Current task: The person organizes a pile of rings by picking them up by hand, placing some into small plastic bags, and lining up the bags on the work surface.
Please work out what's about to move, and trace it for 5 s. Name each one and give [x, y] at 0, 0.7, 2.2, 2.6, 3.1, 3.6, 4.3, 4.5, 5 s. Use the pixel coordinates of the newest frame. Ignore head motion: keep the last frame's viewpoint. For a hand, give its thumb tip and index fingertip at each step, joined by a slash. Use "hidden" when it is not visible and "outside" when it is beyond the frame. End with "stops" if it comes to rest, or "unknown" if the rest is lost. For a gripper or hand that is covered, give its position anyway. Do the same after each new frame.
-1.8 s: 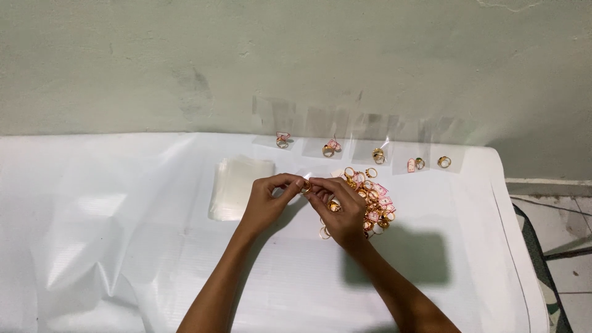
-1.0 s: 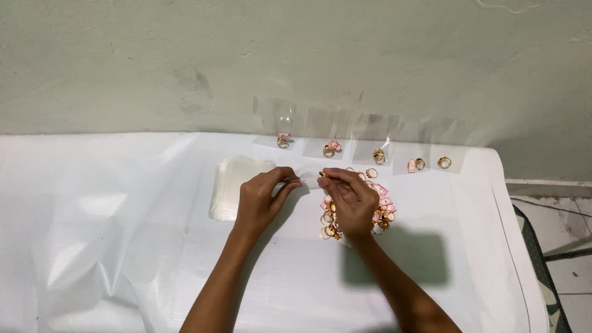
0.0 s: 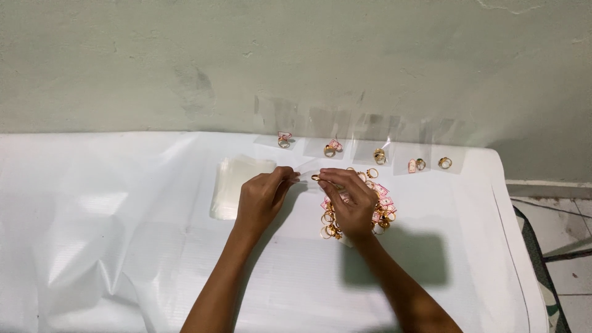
small gold ring: [315, 178] [314, 179] [312, 180] [310, 182] [308, 179] [306, 181] [300, 187] [299, 190] [286, 184]
small clear plastic bag: [308, 177] [308, 179] [306, 183] [306, 181] [307, 181] [304, 182] [306, 187] [306, 189] [303, 180]
left hand: [292, 178]/[293, 178] [294, 181]/[295, 180] [302, 185]/[296, 180] [301, 184]/[296, 180] [303, 182]/[299, 176] [309, 190]/[299, 172] [304, 192]/[303, 177] [302, 193]/[303, 178] [297, 184]/[291, 173]
right hand: [322, 181]/[320, 177] [319, 182]/[318, 177] [313, 186]/[316, 176] [315, 187]/[317, 181] [314, 183]/[315, 177] [320, 182]/[316, 177] [318, 192]/[305, 185] [317, 195]/[307, 189] [318, 190]/[316, 173]

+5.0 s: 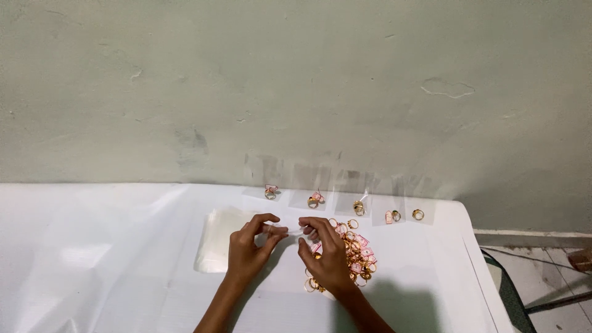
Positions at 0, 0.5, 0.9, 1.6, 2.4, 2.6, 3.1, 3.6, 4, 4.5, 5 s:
small gold ring: [272, 233] [275, 235] [279, 233] [270, 232] [348, 208] [361, 202] [393, 206] [402, 219] stops
small clear plastic bag: [288, 229] [287, 233] [292, 227] [288, 227] [358, 206] [373, 203] [406, 206] [415, 209] [414, 202] stops
left hand: [282, 233]/[276, 222] [293, 242]/[279, 218] [288, 239]/[281, 223] [284, 232]/[274, 227] [278, 226]/[271, 212] stops
right hand: [302, 239]/[300, 222] [304, 233]/[302, 229] [304, 231]/[305, 224] [300, 235]/[299, 230] [376, 202]/[373, 197] [391, 203]/[387, 199] [424, 206]/[421, 200] [426, 218]/[430, 207] [399, 230]/[414, 217] [397, 218]/[400, 213] [346, 230]/[345, 224]

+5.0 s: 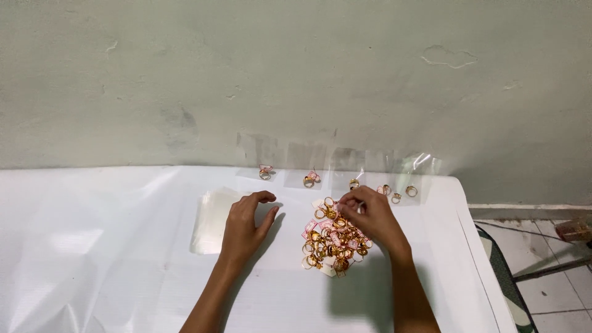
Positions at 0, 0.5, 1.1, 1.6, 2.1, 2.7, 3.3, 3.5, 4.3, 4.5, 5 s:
gold ring with red stone: hidden [330, 206] [307, 218] [297, 219] [298, 218] [299, 222] [297, 221] [298, 223] [294, 214] [291, 214] [289, 216]
left hand: [276, 208]/[272, 196] [277, 210]/[275, 199] [298, 229]/[302, 211] [298, 226]/[298, 211] [298, 226]/[299, 212] [298, 227]/[300, 217] [298, 226]/[300, 215] [298, 227]/[301, 217] [297, 222]/[295, 206] stops
right hand: [343, 208]/[342, 202] [333, 214]/[332, 208] [308, 216]/[306, 222] [302, 220]/[298, 227] [299, 223]/[297, 225] [292, 231]/[296, 228] [299, 226]/[298, 229] [297, 229]/[299, 229] [298, 224]/[299, 206] [298, 222]/[295, 206] [296, 221]/[291, 210]

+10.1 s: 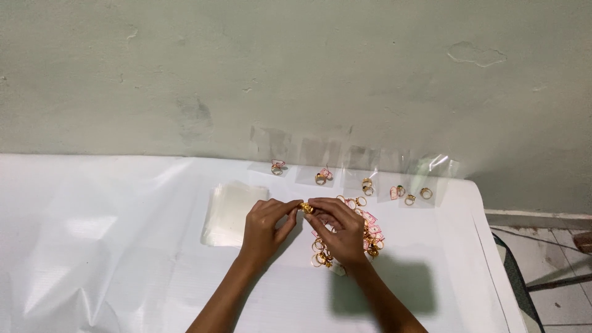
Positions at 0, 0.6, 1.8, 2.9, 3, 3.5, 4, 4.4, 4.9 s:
small clear plastic bag: hidden hidden hidden hidden hidden [234, 214] [236, 214] [255, 215] [282, 229]
left hand: [296, 210]/[300, 202] [301, 213]/[304, 207] [309, 220]/[308, 216] [252, 199]/[239, 185] [247, 204]/[233, 188] [235, 202]/[227, 187] [232, 199]/[227, 180] [258, 194]/[254, 189] [276, 206]/[271, 192]

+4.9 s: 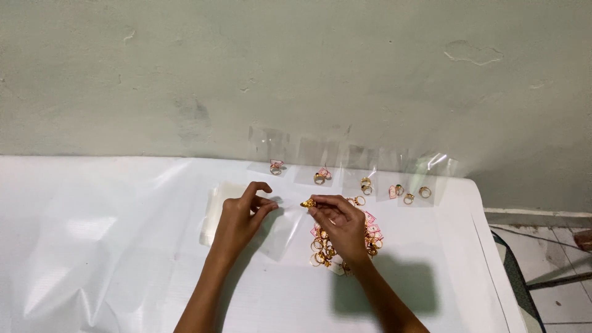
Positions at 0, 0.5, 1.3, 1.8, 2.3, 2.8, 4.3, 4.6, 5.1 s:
small clear plastic bag: [280, 229] [285, 237] [282, 231] [289, 229] [286, 227] [290, 225] [290, 229] [289, 228] [294, 231]
left hand: [275, 207]/[270, 193] [283, 213]/[281, 199] [283, 210]/[289, 205] [306, 221]/[308, 205] [302, 217]/[304, 203] [306, 218]/[307, 204] [287, 209]/[287, 193] [287, 208]/[286, 193] [297, 215]/[297, 208]
right hand: [311, 211]/[314, 199] [308, 213]/[312, 202] [312, 212]/[317, 205] [313, 210]/[309, 203] [309, 217]/[305, 202] [306, 217]/[308, 202] [315, 207]/[314, 197] [311, 211]/[309, 202] [306, 215]/[304, 207]

